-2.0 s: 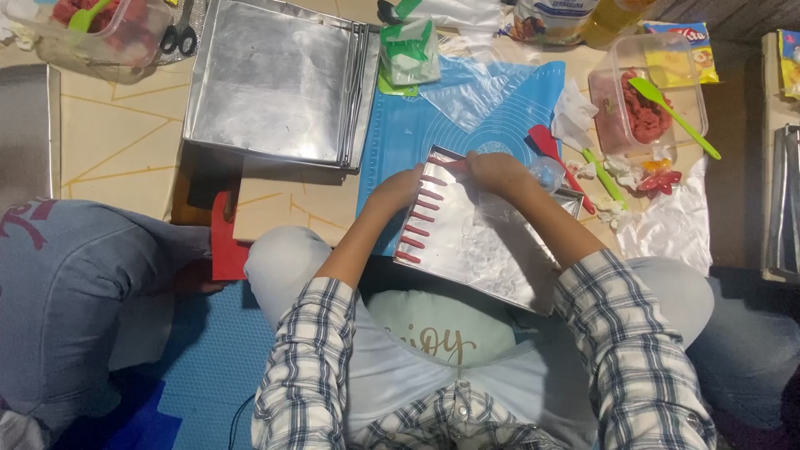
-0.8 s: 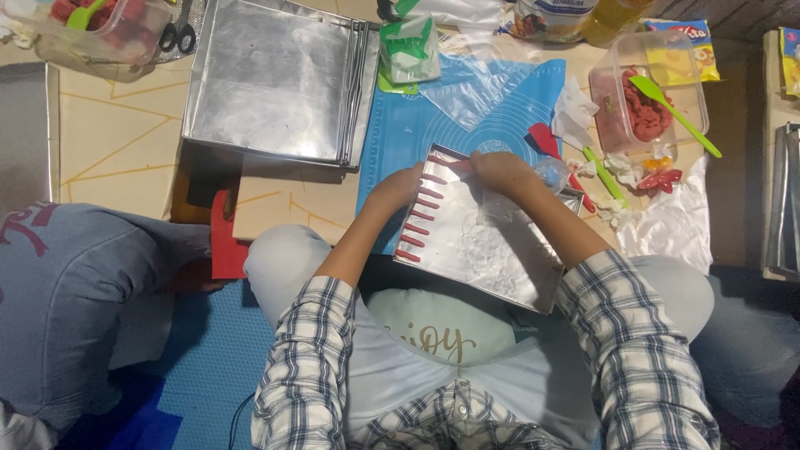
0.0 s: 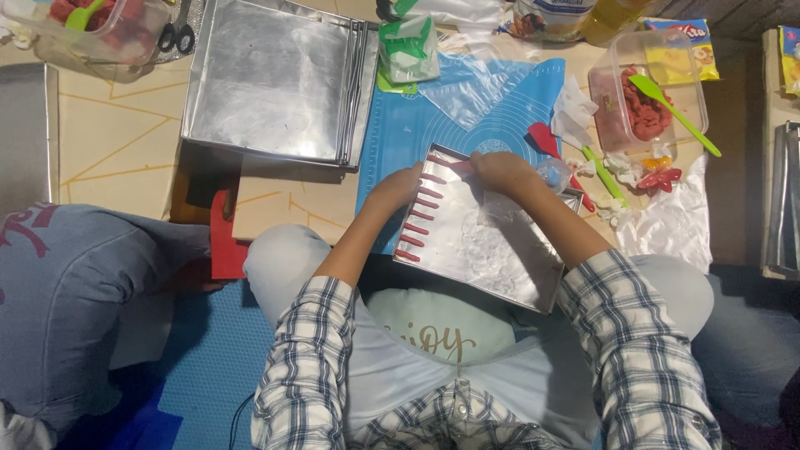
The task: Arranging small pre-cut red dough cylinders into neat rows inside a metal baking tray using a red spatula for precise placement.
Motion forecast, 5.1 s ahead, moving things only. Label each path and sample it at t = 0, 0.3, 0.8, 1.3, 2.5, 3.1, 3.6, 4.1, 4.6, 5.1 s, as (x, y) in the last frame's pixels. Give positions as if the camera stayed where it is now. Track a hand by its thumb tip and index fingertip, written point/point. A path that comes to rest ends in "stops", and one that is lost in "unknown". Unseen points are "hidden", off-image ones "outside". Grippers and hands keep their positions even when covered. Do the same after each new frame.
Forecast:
metal baking tray with red dough strips: (484, 230) (483, 230) (483, 229) (482, 230) (487, 229) (487, 226) (491, 198) (515, 230) stops
red silicone spatula: (555, 155) (555, 155) (555, 155) (555, 155) (557, 163) (581, 116) (596, 144) (489, 202) (493, 193) (497, 188)
clear piping bag of red dough: (525, 171) (525, 172) (525, 173) (539, 182) (662, 164) stops
left hand: (419, 180)/(418, 174) (419, 180)/(417, 173) (419, 180)/(417, 174) (420, 182)/(419, 177) (418, 184)/(420, 168) (399, 207)/(414, 170) (393, 194)/(401, 161) (422, 206)/(430, 173) (424, 214)/(434, 178) (429, 216)/(441, 183)
right hand: (481, 181)/(482, 167) (482, 177)/(482, 167) (483, 178)/(482, 170) (493, 179)/(498, 173) (560, 183)/(566, 180) (586, 139)/(590, 132) (604, 167)/(601, 156) (515, 216)/(505, 200) (529, 204)/(519, 200) (531, 196)/(525, 198)

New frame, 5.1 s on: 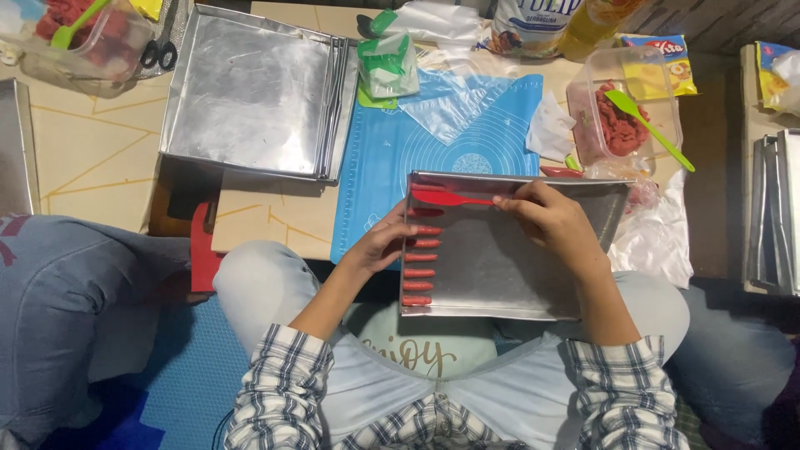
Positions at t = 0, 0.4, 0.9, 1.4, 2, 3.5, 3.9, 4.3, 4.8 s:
metal baking tray with red dough strips: (502, 246) (500, 246) (496, 247) (488, 264) (469, 264) (467, 265) (465, 260) (470, 225) (465, 235)
red silicone spatula: (475, 202) (475, 204) (476, 193) (481, 188) (474, 193) (471, 193) (473, 188) (490, 190) (507, 197)
left hand: (414, 228)/(427, 194) (415, 225)/(426, 190) (412, 221)/(424, 193) (406, 202)/(423, 187) (405, 192)/(421, 177) (404, 194)/(420, 177) (403, 192)/(420, 178) (398, 191)/(408, 180) (404, 193)/(416, 179)
right hand: (514, 209)/(508, 210) (510, 211)/(504, 212) (517, 204)/(499, 198) (519, 199)/(495, 188) (498, 209)/(485, 196) (495, 208)/(484, 198) (496, 206)/(491, 194) (517, 207)/(515, 191) (551, 200)/(543, 189)

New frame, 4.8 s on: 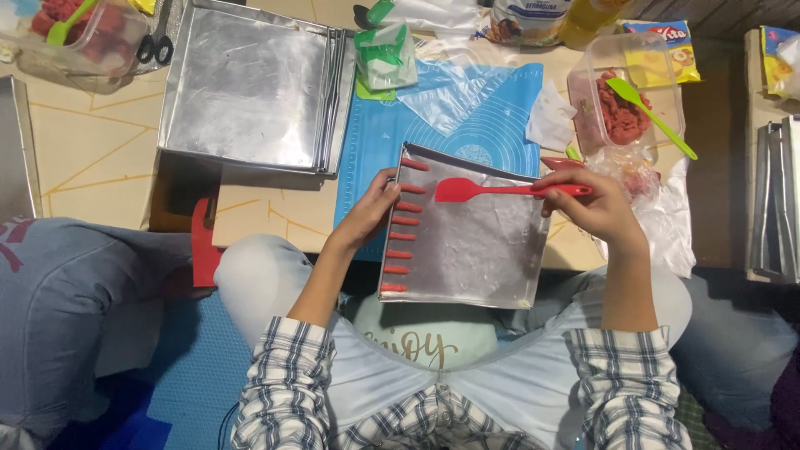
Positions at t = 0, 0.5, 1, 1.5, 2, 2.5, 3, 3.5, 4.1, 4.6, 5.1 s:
metal baking tray with red dough strips: (464, 229) (468, 234) (469, 238) (474, 242) (476, 244) (477, 244) (468, 237) (463, 207) (480, 222) (480, 222) (482, 231)
red silicone spatula: (506, 190) (498, 190) (500, 197) (498, 202) (503, 203) (489, 219) (516, 208) (503, 188) (474, 173) (478, 178) (484, 170)
left hand: (402, 187)/(414, 173) (406, 192)/(417, 175) (407, 197)/(419, 181) (412, 201)/(425, 186) (413, 202)/(424, 187) (411, 202)/(424, 186) (403, 193)/(419, 175) (374, 173)/(383, 156) (378, 176)/(389, 170) (380, 176)/(392, 169) (383, 179)/(396, 171)
right hand: (551, 192)/(542, 181) (526, 209)/(524, 195) (525, 216)/(519, 201) (520, 221)/(513, 204) (520, 221)/(518, 205) (508, 241)/(501, 227) (543, 212)/(534, 208) (551, 205)/(547, 188) (513, 196)/(491, 179) (525, 194)/(505, 180) (529, 188)/(510, 172)

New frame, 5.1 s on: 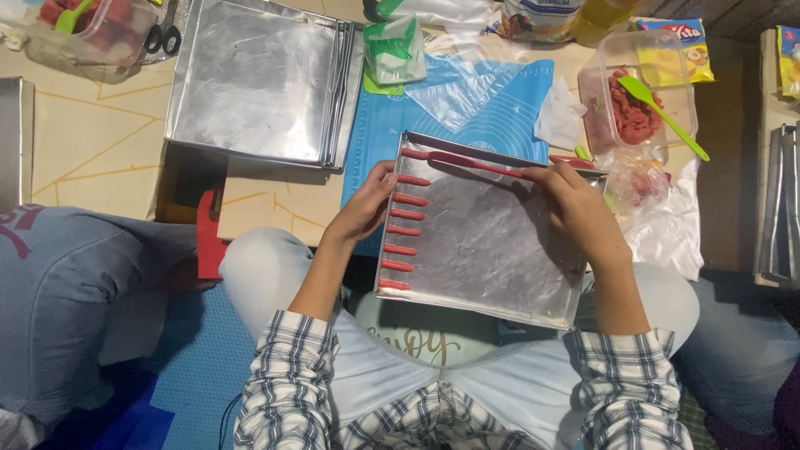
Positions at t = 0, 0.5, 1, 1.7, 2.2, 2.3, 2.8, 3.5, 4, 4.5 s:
red silicone spatula: (492, 169) (494, 164) (480, 177) (466, 186) stops
right hand: (538, 187)/(519, 170) (539, 191)/(523, 170) (525, 196)/(508, 178) (508, 196)/(491, 186) (505, 199)/(491, 191) (509, 200)/(494, 190) (510, 201)/(495, 190) (516, 196)/(497, 187) stops

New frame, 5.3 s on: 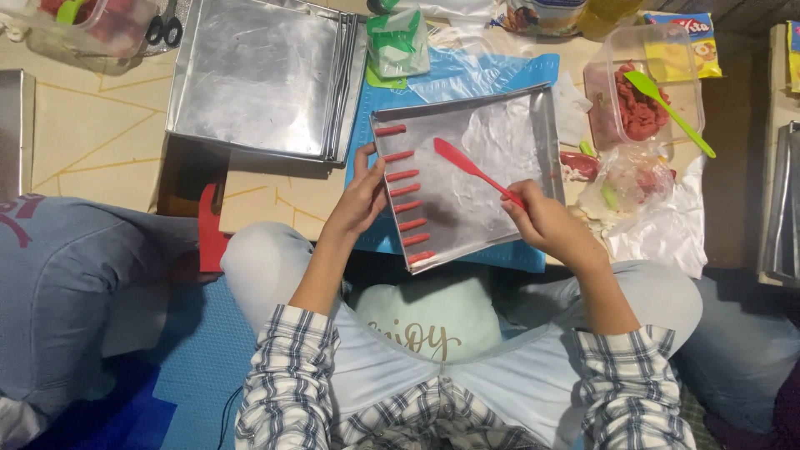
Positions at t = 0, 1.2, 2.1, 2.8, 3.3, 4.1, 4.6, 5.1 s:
metal baking tray with red dough strips: (472, 177) (488, 203) (497, 213) stops
red silicone spatula: (486, 179) (494, 229) (492, 234) (498, 231) (510, 222) (498, 232) stops
left hand: (378, 160)/(383, 147) (393, 177)/(403, 162) (414, 191)/(417, 175) stops
right hand: (508, 206)/(509, 194) (501, 277)/(501, 261) (505, 277)/(497, 254) (507, 265)/(504, 250) (517, 263)/(517, 244) (499, 275)/(496, 247) (501, 274)/(498, 251) (506, 272)/(498, 252)

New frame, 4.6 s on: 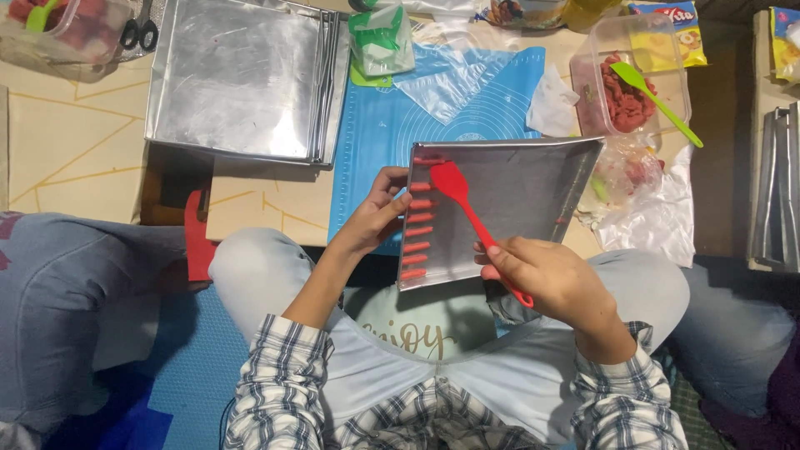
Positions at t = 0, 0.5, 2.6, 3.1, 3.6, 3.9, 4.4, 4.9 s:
metal baking tray with red dough strips: (491, 210) (488, 209) (473, 192) (476, 192) (478, 191) (472, 191) stops
red silicone spatula: (480, 229) (483, 233) (471, 220) (478, 216) (480, 214) (465, 218) (468, 216) (484, 193)
left hand: (405, 194)/(410, 177) (403, 192)/(408, 177) (389, 172)/(391, 156) (388, 171)/(392, 156) (388, 172)/(392, 157) (387, 170)/(389, 155) (385, 167)/(388, 153) (373, 159)/(386, 153)
right hand: (490, 270)/(486, 247) (495, 267)/(486, 248) (483, 243)/(485, 233) (490, 240)/(494, 230) (494, 236)/(496, 223) (487, 240)/(471, 229) (494, 246)/(480, 230) (537, 201)/(529, 199)

